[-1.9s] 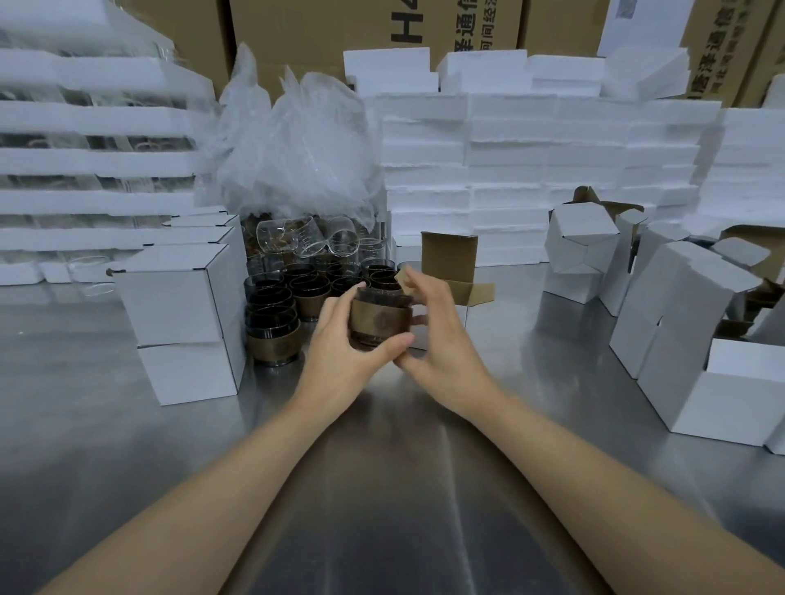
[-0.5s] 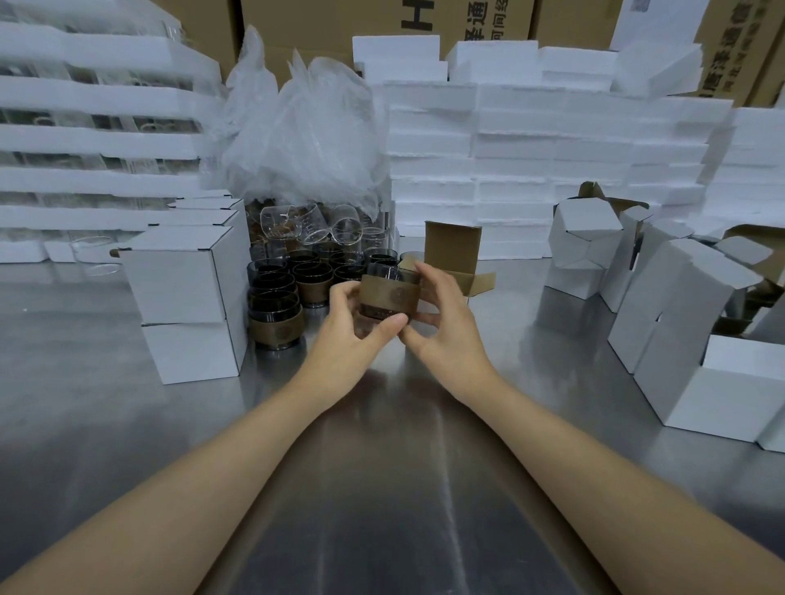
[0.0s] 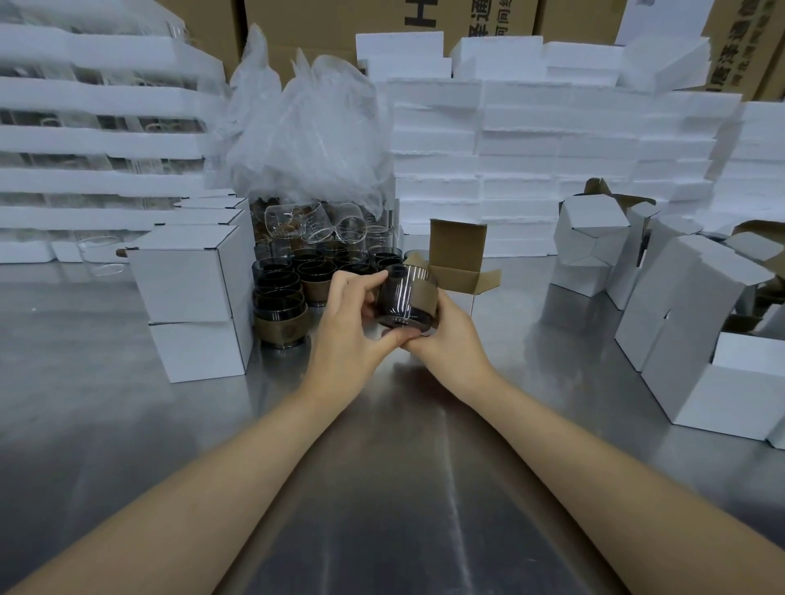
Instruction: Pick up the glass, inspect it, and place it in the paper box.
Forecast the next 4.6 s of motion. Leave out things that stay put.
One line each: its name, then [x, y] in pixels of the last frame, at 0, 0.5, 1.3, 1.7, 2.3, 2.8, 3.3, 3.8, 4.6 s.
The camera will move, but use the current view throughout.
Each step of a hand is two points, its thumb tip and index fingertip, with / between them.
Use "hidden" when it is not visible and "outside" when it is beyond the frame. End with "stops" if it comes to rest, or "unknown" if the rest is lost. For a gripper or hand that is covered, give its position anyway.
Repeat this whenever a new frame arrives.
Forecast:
smoked glass cup with brown sleeve: [407, 298] [403, 296] [387, 302] [398, 300] [386, 304] [381, 283] [382, 289] [468, 256] [430, 290]
small white paper box: [453, 288] [453, 288] [453, 288] [453, 288] [453, 288] [453, 288] [453, 288] [453, 288] [432, 315]
left hand: [413, 328]/[385, 271] [415, 312]/[389, 262] [347, 275]/[382, 310] [375, 292]/[385, 290] [351, 284]/[392, 293] [377, 293]/[380, 292] [405, 321]/[369, 284] [398, 312]/[387, 291] [403, 320]/[385, 275]
right hand: [396, 334]/[400, 290] [382, 327]/[403, 271] [396, 304]/[397, 323] [413, 288]/[404, 300] [374, 339]/[396, 274] [413, 291]/[407, 270] [402, 294]/[403, 269] [464, 269]/[481, 258] [470, 272]/[477, 242]

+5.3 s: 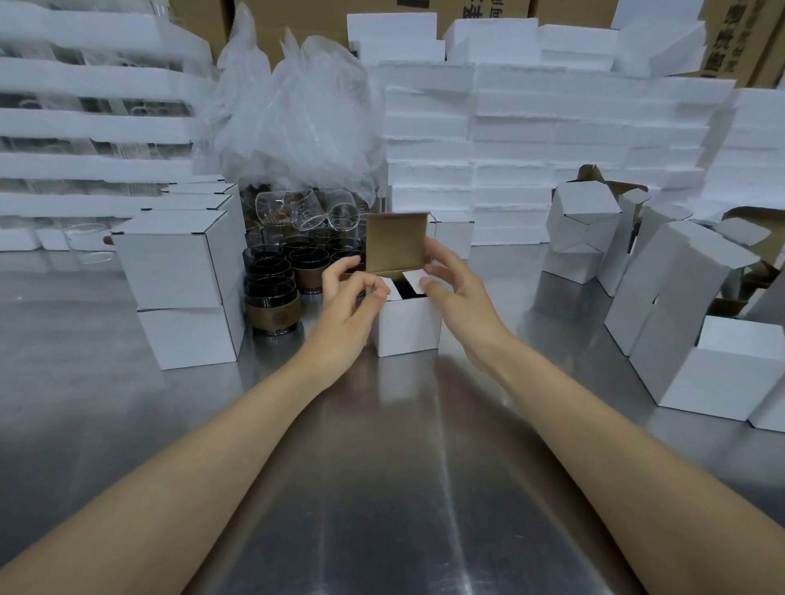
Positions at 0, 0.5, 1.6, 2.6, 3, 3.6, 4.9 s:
small white paper box: [406, 315] [401, 311] [449, 284] [441, 243] [458, 245] stops
small white paper box: [709, 353] [709, 353] [709, 353] [709, 353] [709, 353] [709, 353] [435, 306]
left hand: [381, 292]/[389, 300] [365, 276]/[376, 279] [372, 282]/[363, 264] [361, 282]/[382, 284] [359, 287]/[382, 295] [369, 294]/[392, 308] [422, 329]/[396, 284]
right hand: [424, 281]/[426, 237] [417, 272]/[408, 264] [462, 297]/[470, 256] [484, 262]/[472, 226] [486, 290]/[479, 256] [492, 287]/[479, 274] [382, 284]/[372, 232]

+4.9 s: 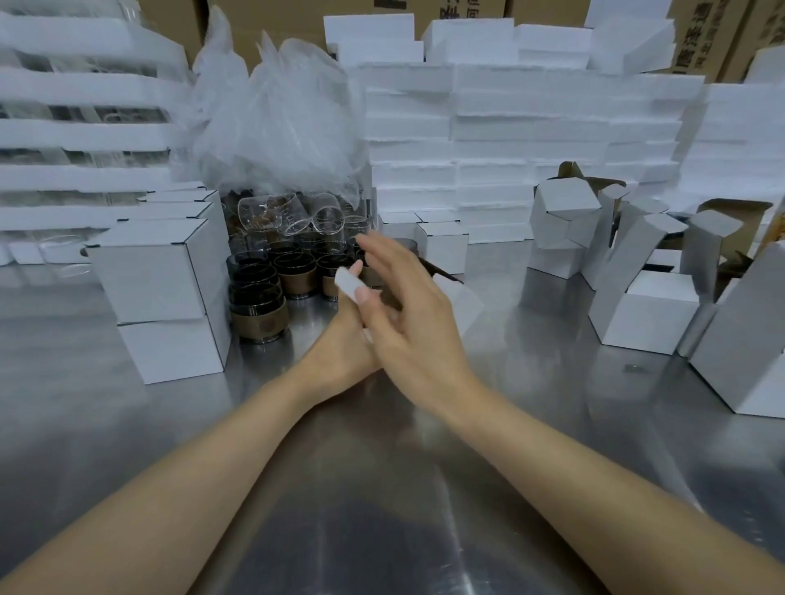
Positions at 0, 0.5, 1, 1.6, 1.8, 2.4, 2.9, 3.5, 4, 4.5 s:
small white paper box: [423, 307] [393, 325] [384, 317] [376, 320] [383, 324] [398, 316] [407, 307] [431, 296] [428, 285] [428, 285]
smoked glass cup with brown sleeve: [259, 313] [259, 313] [259, 313] [259, 313] [259, 313] [259, 313] [292, 309] [358, 312] [373, 294] [376, 292]
left hand: [410, 331]/[383, 287] [348, 280]/[358, 282] [375, 285]/[341, 258] [326, 288]/[336, 256] [340, 287]/[353, 282] [391, 322]/[377, 289] [337, 325]/[324, 273] [375, 322]/[349, 295] [372, 293]/[376, 292] [343, 263]/[375, 308]
right hand: [368, 288]/[356, 237] [422, 292]/[428, 287] [419, 294]/[397, 271] [411, 327]/[420, 235] [413, 324]/[400, 270] [398, 334]/[408, 273] [402, 321]/[423, 276] [423, 305]/[464, 267] [432, 294]/[430, 233] [384, 299]/[393, 264]

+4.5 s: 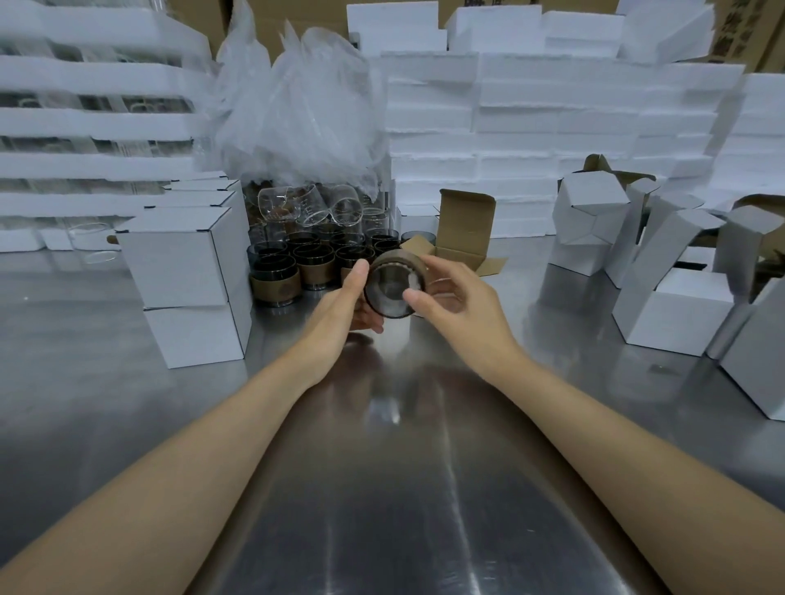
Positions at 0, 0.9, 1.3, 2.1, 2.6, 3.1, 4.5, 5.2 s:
smoked glass cup with brown sleeve: [396, 283] [391, 296] [404, 292] [400, 278] [382, 273] [386, 273] [393, 273] [427, 258]
left hand: [364, 253]/[394, 300] [403, 289]/[401, 286] [418, 333]/[403, 267] [415, 297]/[405, 273] [412, 303]/[357, 263] [404, 304]/[363, 258] [404, 301]/[383, 241] [378, 304]/[366, 233]
right hand: [405, 290]/[414, 256] [407, 320]/[407, 262] [414, 326]/[409, 266] [405, 300]/[428, 256] [409, 292]/[415, 273] [397, 301]/[398, 280] [419, 277]/[399, 266] [421, 272]/[447, 237]

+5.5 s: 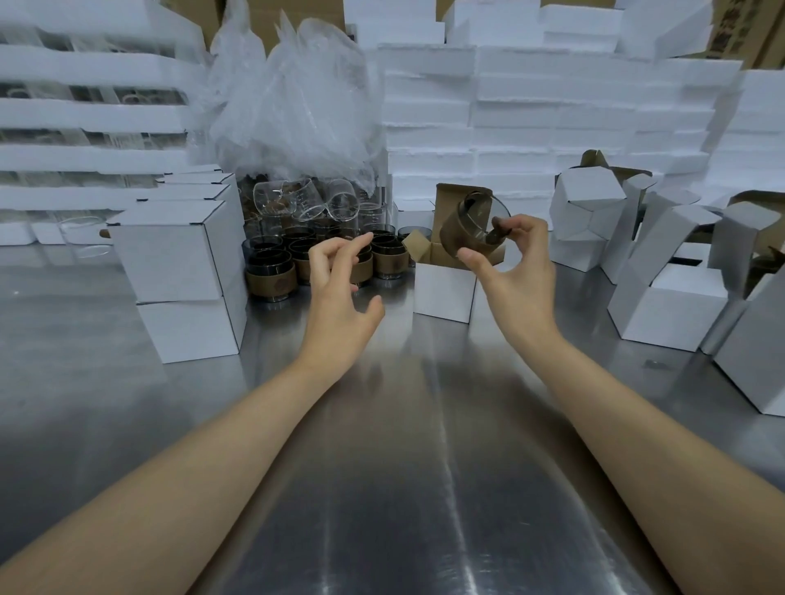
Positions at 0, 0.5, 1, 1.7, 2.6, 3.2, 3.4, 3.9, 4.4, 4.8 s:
small white paper box: [446, 285] [432, 305] [421, 314] [413, 309] [411, 309] [402, 308] [400, 305] [478, 263] [461, 253] [449, 189]
smoked glass cup with brown sleeve: [475, 227] [434, 257] [424, 268] [407, 281] hidden hidden hidden hidden hidden hidden
left hand: [372, 299]/[369, 236] [410, 308]/[379, 236] [411, 316]/[364, 237] [386, 305]/[387, 241] [395, 302]/[379, 266] [381, 284]/[398, 275] [382, 277]/[402, 269] [363, 268]/[379, 260] [359, 272]/[380, 276] [359, 274]/[384, 282]
right hand: [461, 249]/[500, 225] [438, 275]/[458, 244] [430, 287]/[444, 267] [466, 255]/[471, 221] [443, 253]/[420, 254] [411, 289]/[412, 286] [394, 318]/[408, 283] [503, 270]/[496, 239] [455, 262]/[482, 232] [438, 191]/[479, 175]

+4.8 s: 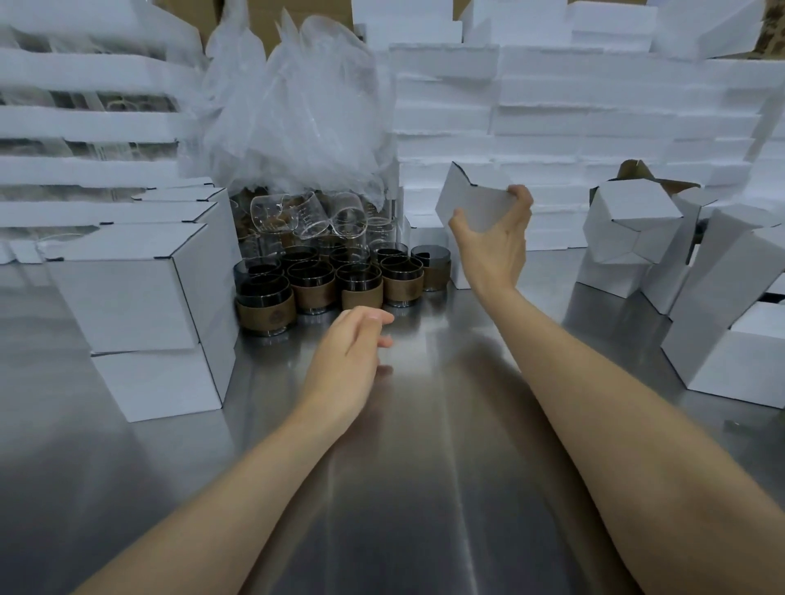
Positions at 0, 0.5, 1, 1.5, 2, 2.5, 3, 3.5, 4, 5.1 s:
small white paper box: [473, 206] [424, 203] [427, 203] [427, 203] [427, 203] [434, 201] stops
smoked glass cup with brown sleeve: [402, 282] [402, 282] [402, 282] [402, 282] [402, 282] [402, 282] [402, 282] [402, 282] [409, 292] [407, 305]
left hand: [368, 308]/[398, 318] [365, 317]/[395, 327] [359, 318]/[388, 331] [363, 335]/[391, 331] [370, 333]/[395, 330] [370, 339]/[396, 336] [357, 332]/[383, 331] [356, 329]/[369, 317] [359, 327]/[379, 316] [419, 333]/[378, 298]
right hand: [459, 208]/[506, 189] [406, 203]/[440, 197] [465, 262]/[467, 261] [445, 308]/[433, 293] [444, 202]/[467, 177] [416, 216]/[457, 179] [426, 272]/[404, 245] [418, 319]/[426, 259] [406, 304]/[417, 283] [422, 335]/[421, 280]

